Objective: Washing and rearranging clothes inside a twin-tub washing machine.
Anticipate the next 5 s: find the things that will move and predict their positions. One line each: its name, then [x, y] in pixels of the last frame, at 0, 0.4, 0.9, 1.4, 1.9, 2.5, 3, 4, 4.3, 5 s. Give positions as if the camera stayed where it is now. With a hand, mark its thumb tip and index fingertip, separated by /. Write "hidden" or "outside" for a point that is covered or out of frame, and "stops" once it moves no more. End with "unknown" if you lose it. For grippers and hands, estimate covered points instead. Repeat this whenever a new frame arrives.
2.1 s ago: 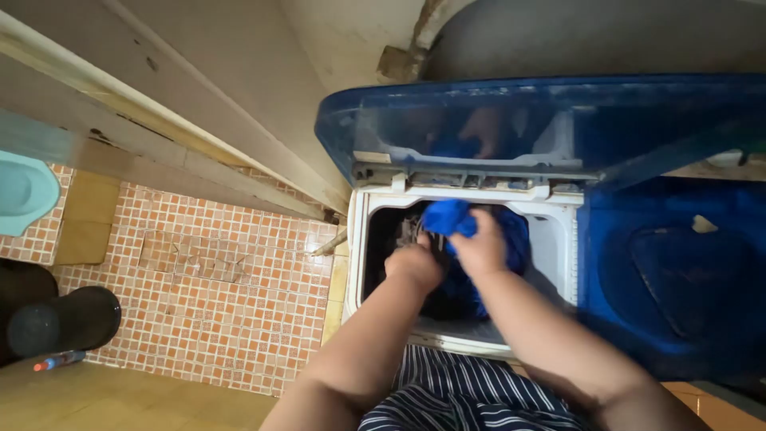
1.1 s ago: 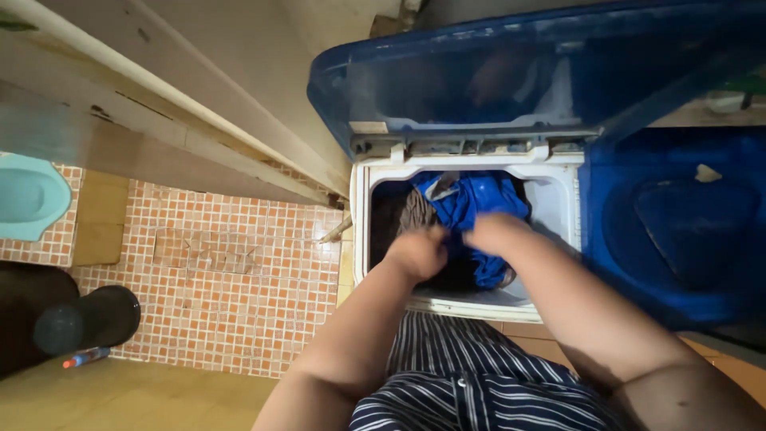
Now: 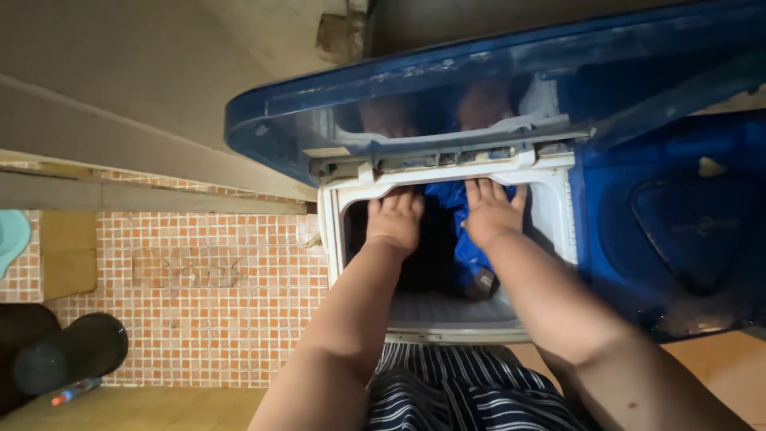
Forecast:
bright blue garment: [462, 221] [504, 202] stops
dark olive-green garment: [427, 257] [421, 244] [423, 230] [452, 263] [500, 312] [492, 297] [454, 263] stops
left hand: [410, 214]/[414, 195] [411, 266]/[414, 217] [418, 222]/[403, 215] [417, 279]/[424, 262] [445, 278]/[431, 271] [417, 261]/[412, 256] [426, 286]/[404, 253] [418, 290]/[398, 249] [417, 290]/[398, 250] [413, 293]/[401, 255]
right hand: [465, 220]/[471, 175] [434, 234]/[429, 208] [438, 240]/[438, 239] [479, 256]/[483, 246] [550, 240]/[563, 234] [570, 213]/[596, 209] [484, 293]/[490, 247] [485, 291]/[497, 249] stops

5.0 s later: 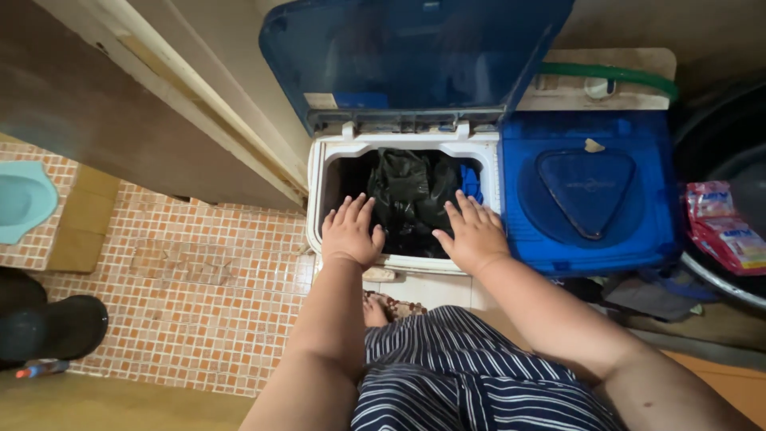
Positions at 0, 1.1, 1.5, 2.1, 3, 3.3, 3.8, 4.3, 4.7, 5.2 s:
dark olive-green garment: [413, 192] [413, 192] [413, 192] [413, 192] [413, 192] [413, 192] [413, 192] [413, 192] [413, 192] [391, 183]
right hand: [439, 232]/[450, 202] [441, 231]/[449, 204] [442, 229]/[449, 204] [444, 231]/[450, 203] [448, 231]/[451, 206] [448, 231]/[452, 206] [450, 232]/[452, 210] [450, 233]/[451, 211] [448, 233]/[451, 211] [392, 205]/[418, 162]

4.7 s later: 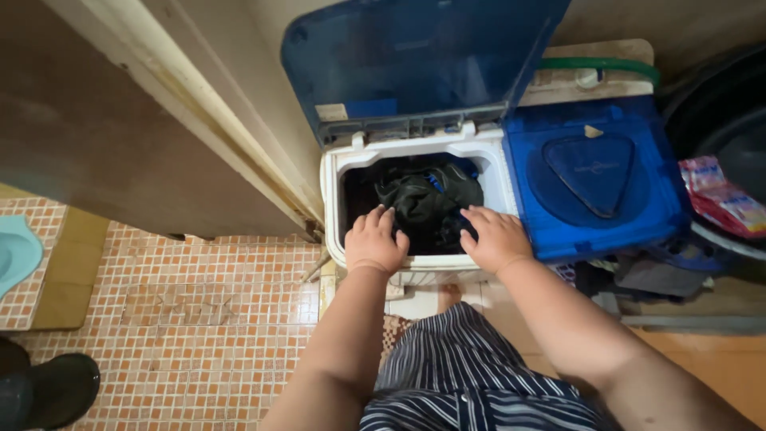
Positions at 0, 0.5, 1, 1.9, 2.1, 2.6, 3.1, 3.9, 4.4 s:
dark olive-green garment: [427, 196] [405, 184] [411, 204] [432, 229] [424, 221] [423, 235] stops
taupe grey garment: hidden hidden hidden [370, 203] [370, 203] [366, 207] [400, 203] [435, 206] [435, 206]
left hand: [400, 232]/[390, 209] [400, 238]/[389, 210] [398, 237]/[389, 213] [401, 238]/[391, 227] [402, 240]/[391, 231] [397, 241]/[390, 233] [401, 237]/[394, 232] [400, 239]/[392, 210] [400, 240]/[390, 215]
right hand: [466, 234]/[466, 213] [406, 213]/[427, 169] [424, 209]/[439, 188] [469, 241]/[450, 213] [448, 218]/[446, 214] [390, 228]/[383, 219] [413, 218]/[422, 208] [500, 230]/[500, 226] [460, 232]/[470, 206]

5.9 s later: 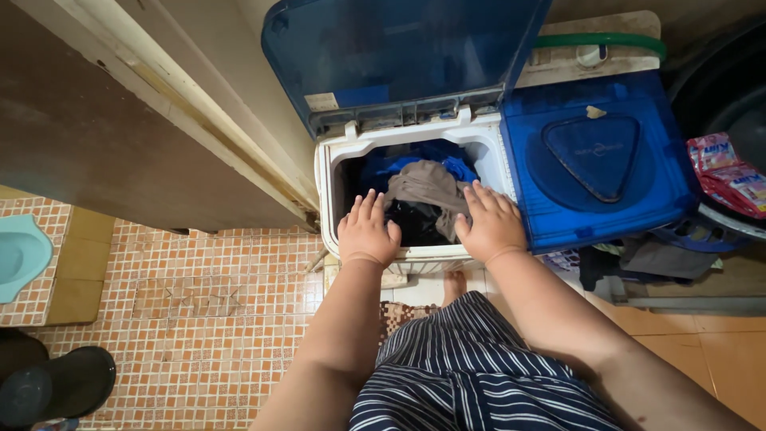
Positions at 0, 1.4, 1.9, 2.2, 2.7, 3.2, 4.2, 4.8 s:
taupe grey garment: [429, 192] [429, 192] [406, 179] [411, 180] [477, 194] [437, 170] stops
brown and charcoal garment: hidden hidden hidden hidden hidden [374, 203] [396, 209] [432, 193]
right hand: [462, 215]/[468, 189] [464, 216]/[466, 192] [407, 223]/[402, 186] [425, 231]/[410, 214] [459, 178]/[456, 177] [378, 217]/[370, 208] [399, 215]/[402, 208] [467, 201]/[465, 158]

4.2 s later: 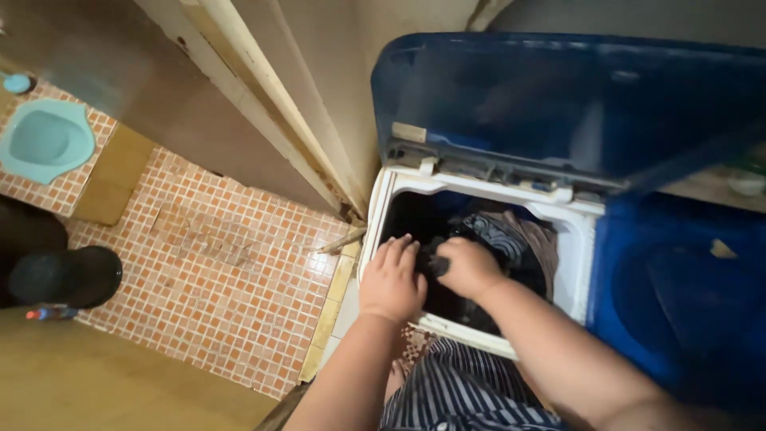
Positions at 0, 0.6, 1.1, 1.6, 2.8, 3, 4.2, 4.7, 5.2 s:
brown and charcoal garment: [436, 260] [484, 269] [478, 274] stops
left hand: [419, 274]/[415, 241] [420, 277]/[418, 245] [419, 278]/[421, 250] [417, 284]/[428, 255] [417, 283]/[420, 250] stops
right hand: [438, 271]/[443, 263] [521, 298]/[537, 250] [509, 309]/[528, 285] [519, 311]/[531, 287] [521, 313]/[531, 289] [521, 314]/[530, 291] [520, 314]/[528, 292] [520, 316]/[527, 292] [505, 314]/[514, 283]

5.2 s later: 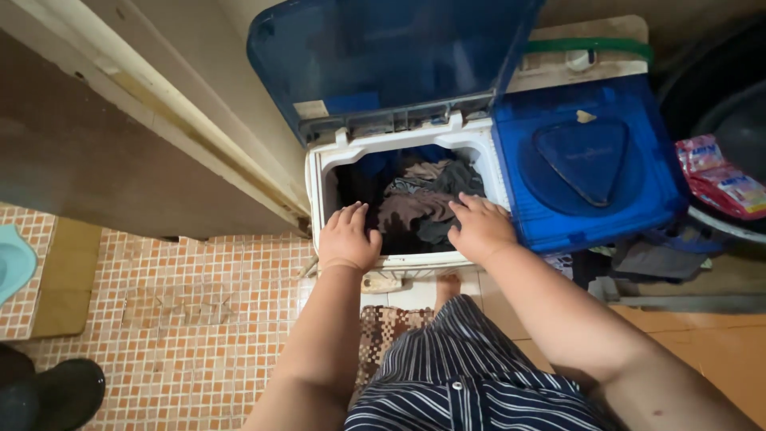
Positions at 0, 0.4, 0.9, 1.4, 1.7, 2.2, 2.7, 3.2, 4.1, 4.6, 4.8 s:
dark olive-green garment: hidden hidden [406, 231] [406, 231] [406, 231] [406, 231] [406, 231] [406, 231] [407, 183] [409, 218] [405, 220]
taupe grey garment: [424, 172] [424, 172] [426, 170] [429, 166] [414, 156] [414, 156] [425, 196] [414, 173] hidden hidden hidden
brown and charcoal garment: [423, 208] [422, 212] [400, 193] [398, 192] [403, 198] [380, 194] [378, 200] [378, 200] hidden hidden hidden
right hand: [455, 229]/[453, 202] [429, 208]/[480, 178] [413, 184]/[432, 157] [441, 202]/[445, 202] [420, 246]/[440, 238] [394, 205]/[402, 211] [450, 199]/[452, 205] [448, 187]/[434, 200] [370, 225]/[370, 231] [446, 222]/[453, 218] [440, 241]/[450, 212]

